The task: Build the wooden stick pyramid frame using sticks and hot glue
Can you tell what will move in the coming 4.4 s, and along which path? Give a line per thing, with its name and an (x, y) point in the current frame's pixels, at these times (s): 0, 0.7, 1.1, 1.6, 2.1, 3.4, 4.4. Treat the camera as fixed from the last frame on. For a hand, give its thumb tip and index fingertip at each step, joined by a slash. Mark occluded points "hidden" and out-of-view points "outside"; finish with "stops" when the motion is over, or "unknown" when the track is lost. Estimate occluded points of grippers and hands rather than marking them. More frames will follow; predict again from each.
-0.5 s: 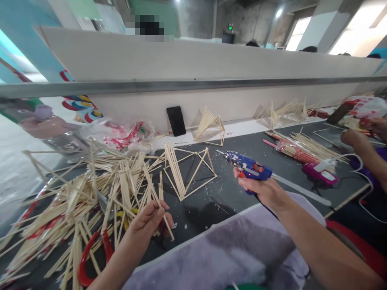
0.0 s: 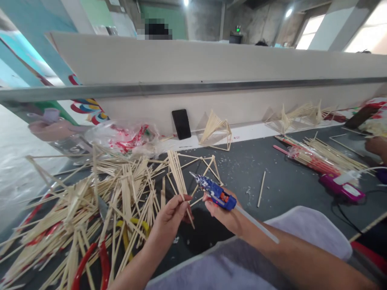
blue hot glue gun: (216, 193) (221, 199) (240, 208) (216, 211) (217, 211) (215, 213) (216, 215)
thin wooden stick: (183, 197) (168, 195) stops
left hand: (188, 204)/(191, 201) (176, 199)/(176, 197) (177, 200)/(175, 197) (174, 198)/(171, 193) (172, 198)/(173, 194) stops
right hand: (206, 201)/(205, 200) (219, 204)/(215, 200) (237, 197)/(233, 187) (213, 215)/(214, 215) (213, 216)/(215, 219) (217, 219)/(221, 222) (220, 223)/(225, 224)

